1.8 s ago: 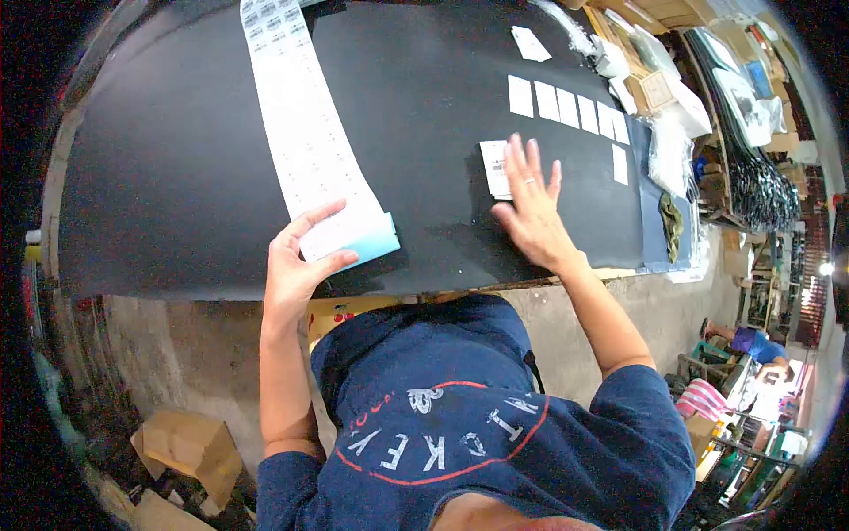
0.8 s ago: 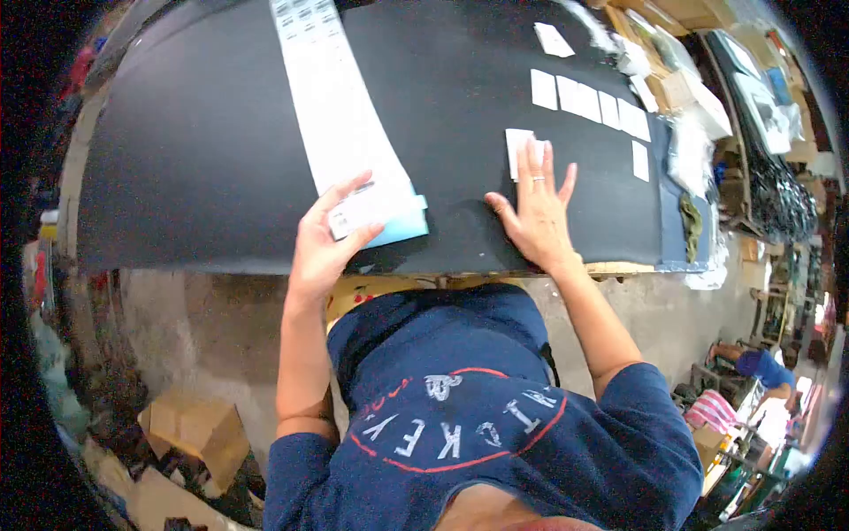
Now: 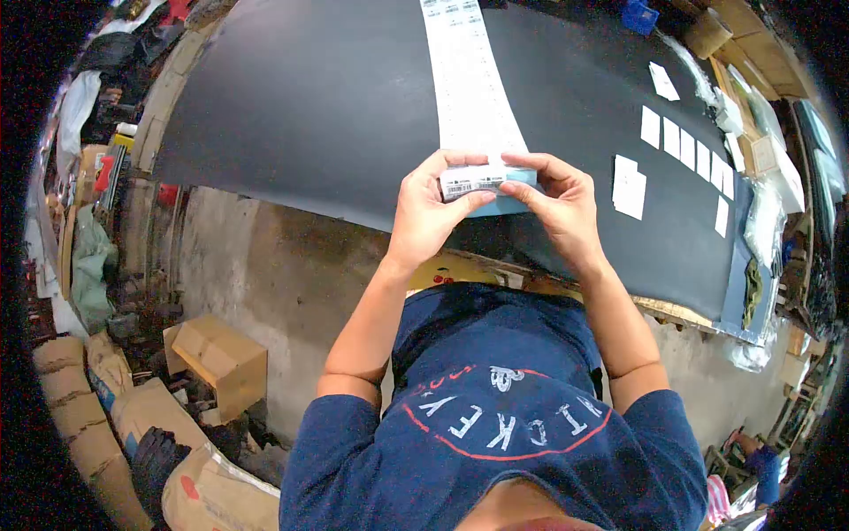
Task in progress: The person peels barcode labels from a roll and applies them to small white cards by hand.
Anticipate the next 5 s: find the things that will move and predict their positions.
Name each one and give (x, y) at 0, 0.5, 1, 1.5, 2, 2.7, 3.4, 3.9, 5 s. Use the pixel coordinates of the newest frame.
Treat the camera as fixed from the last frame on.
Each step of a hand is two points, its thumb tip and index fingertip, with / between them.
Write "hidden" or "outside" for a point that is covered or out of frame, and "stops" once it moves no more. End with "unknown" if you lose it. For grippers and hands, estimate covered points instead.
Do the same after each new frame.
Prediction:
small barcode label: (491, 182) (498, 174) (502, 171) (505, 172) (506, 172) (512, 174) (517, 173) (524, 173) (533, 180)
small barcode label: (458, 186) (466, 175) (470, 172) (475, 173) (477, 175) (483, 177) (488, 175) hidden (497, 183)
left hand: (490, 194)/(483, 159) (491, 180)/(490, 167) (498, 179)/(497, 168) (500, 178)/(503, 168) (502, 180)/(503, 169) (503, 181)/(505, 169) (506, 183)/(509, 164) (507, 167)/(516, 164) (515, 205)/(516, 155)
right hand: (505, 188)/(502, 158) (511, 179)/(516, 163) (511, 181)/(512, 169) (515, 182)/(517, 173) (513, 182)/(517, 173) (524, 189)/(514, 172) (528, 182)/(521, 170) (535, 188)/(521, 177) (547, 194)/(528, 181)

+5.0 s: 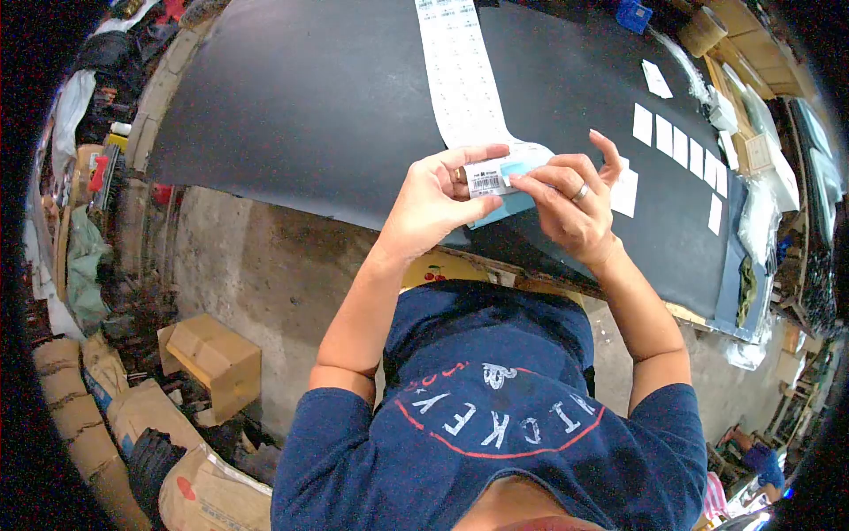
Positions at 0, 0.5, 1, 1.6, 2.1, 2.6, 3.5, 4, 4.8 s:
long barcode label strip with blue backing: (460, 77) (455, 80) (482, 78) (482, 73) (482, 72) (481, 77) (468, 79) stops
small barcode label: (520, 178) (518, 201) (695, 185) (719, 213) (717, 213) (717, 209) (622, 177) (625, 178) hidden
small barcode label: (484, 181) (479, 178) (446, 184) stops
small white card: (715, 214) (715, 214) (715, 214) (715, 214) (715, 214) (714, 211) (621, 184) stops
left hand: (502, 203)/(504, 153) (496, 198)/(496, 148) (467, 197)/(466, 162) (466, 192)/(462, 161) stops
right hand: (535, 191)/(515, 179) (535, 222)/(518, 202) (700, 185)/(698, 178) (720, 215)/(719, 211) (717, 213)/(717, 209) (717, 208)/(717, 205) (614, 179)/(617, 171) (619, 175)/(629, 145) (576, 196)/(615, 163)

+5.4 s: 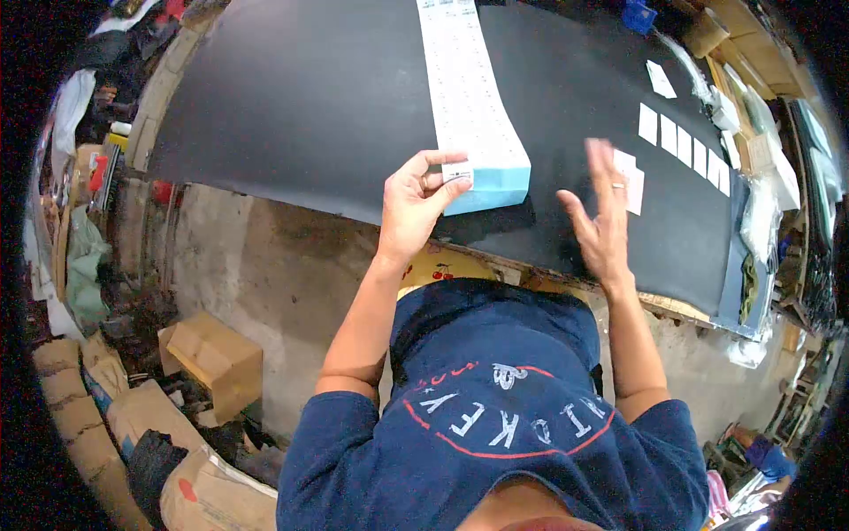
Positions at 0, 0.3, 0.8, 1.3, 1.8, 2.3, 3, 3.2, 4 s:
long barcode label strip with blue backing: (463, 77) (467, 75) (483, 77) stops
small barcode label: (458, 175) (478, 176) (508, 172) (519, 180) (525, 181) (532, 180) (532, 176) (531, 179) (521, 206)
left hand: (468, 183)/(464, 154) (486, 188)/(482, 155) (503, 176)/(512, 162) (503, 184)/(518, 171) (506, 181)/(530, 168) (520, 179)/(530, 167) (513, 180)/(528, 165) (515, 181)/(529, 164) (507, 152)/(509, 130)
right hand: (559, 195)/(588, 148) (520, 178)/(524, 146) (530, 182)/(534, 158) (543, 188)/(536, 174) (548, 195)/(542, 185) (542, 192)/(541, 167) (550, 198)/(554, 172) (548, 195)/(547, 167) (543, 238)/(528, 219)

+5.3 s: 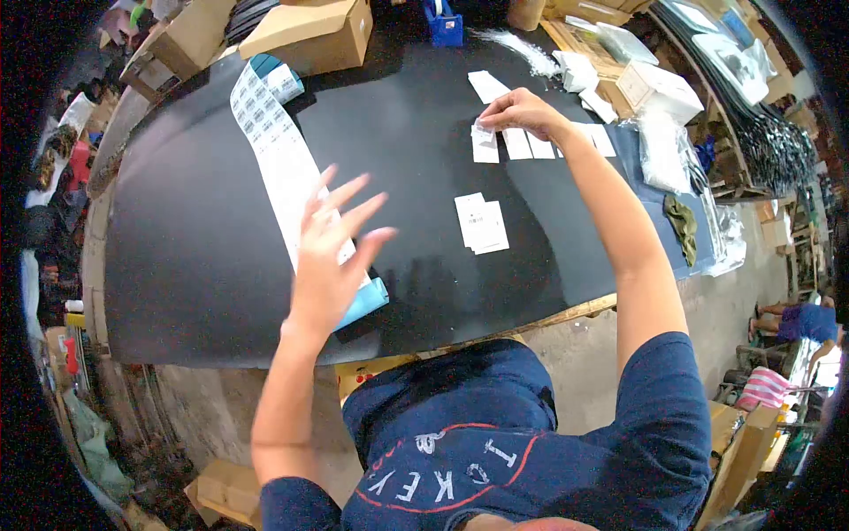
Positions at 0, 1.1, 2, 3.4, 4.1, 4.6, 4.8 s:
small barcode label: (483, 131) (483, 131) (478, 127) (484, 142) (488, 138) (484, 220) (484, 220)
small white card: (486, 146) (486, 146) (486, 146) (486, 146) (487, 142) (486, 223) (485, 223)
left hand: (382, 240)/(382, 198) (421, 200)/(429, 162) (459, 181)/(468, 156) (461, 182)/(469, 154) (445, 154)/(448, 118) (427, 145)/(416, 104) (430, 146)/(418, 104)
right hand: (482, 123)/(482, 122) (481, 124)/(482, 121) (477, 118)/(478, 117) (481, 140)/(482, 134) (487, 136)/(486, 129) (479, 217)/(478, 209) (481, 217)/(480, 208)

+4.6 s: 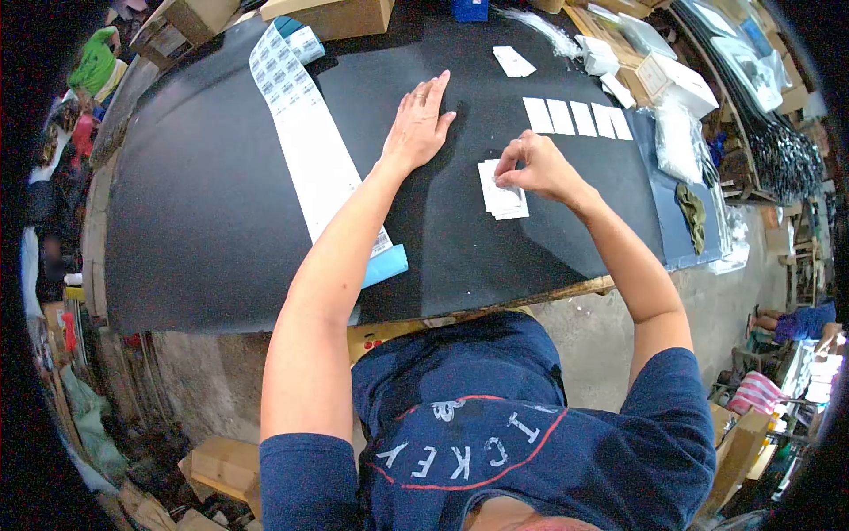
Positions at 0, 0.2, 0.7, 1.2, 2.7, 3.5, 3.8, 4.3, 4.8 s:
left hand: (451, 111)/(444, 71) (454, 113)/(445, 71) (459, 115)/(445, 71) (460, 115)/(443, 70) (453, 97)/(439, 74) (277, 277)/(272, 256) (274, 272)/(274, 249) (274, 240)/(275, 220) (273, 240)/(282, 224)
right hand: (501, 184)/(500, 177) (503, 184)/(502, 175) (500, 186)/(499, 175) (502, 190)/(501, 145) (475, 217)/(505, 170) (473, 222)/(483, 176) (473, 222)/(479, 178) (382, 231)/(383, 170) (364, 213)/(364, 172)

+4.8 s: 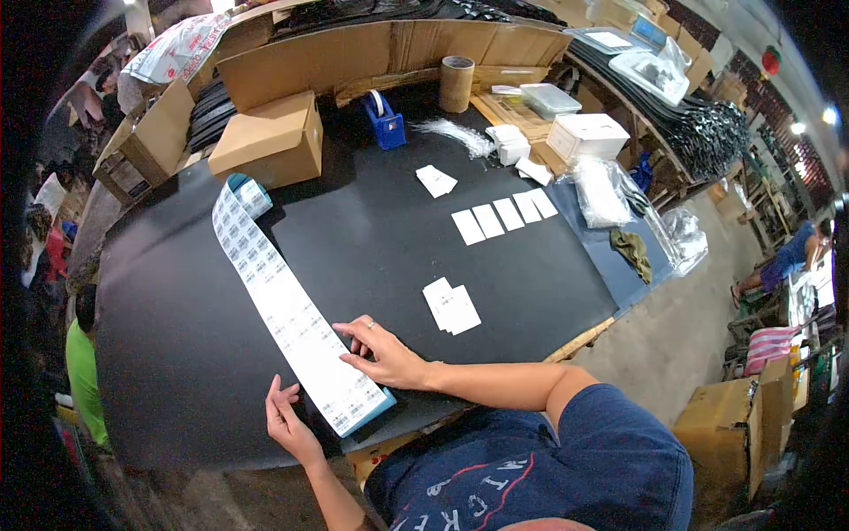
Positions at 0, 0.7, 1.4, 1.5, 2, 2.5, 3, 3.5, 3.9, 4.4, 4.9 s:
long barcode label strip with blue backing: (285, 308) (279, 306) (279, 304) (279, 306) (277, 304) (279, 334) (273, 334) (275, 334) (276, 329) (271, 324) (272, 323)
left hand: (276, 392)/(279, 377) (300, 393)/(287, 378) (300, 394)/(290, 381) (300, 394)/(288, 379) (300, 397)/(284, 376) (337, 402)/(308, 373) (327, 412)/(297, 384) (348, 410)/(325, 382) (344, 406)/(329, 384) (336, 403)/(324, 387) (333, 403)/(326, 389)
right hand: (345, 359)/(336, 325) (347, 374)/(329, 344) (347, 376)/(339, 361) (347, 379)/(342, 362) (350, 387)/(334, 372) (353, 396)/(333, 365) (353, 395)/(334, 371) (357, 403)/(338, 376) (355, 397)/(345, 381) (347, 391)/(344, 385) (345, 387)/(345, 384)

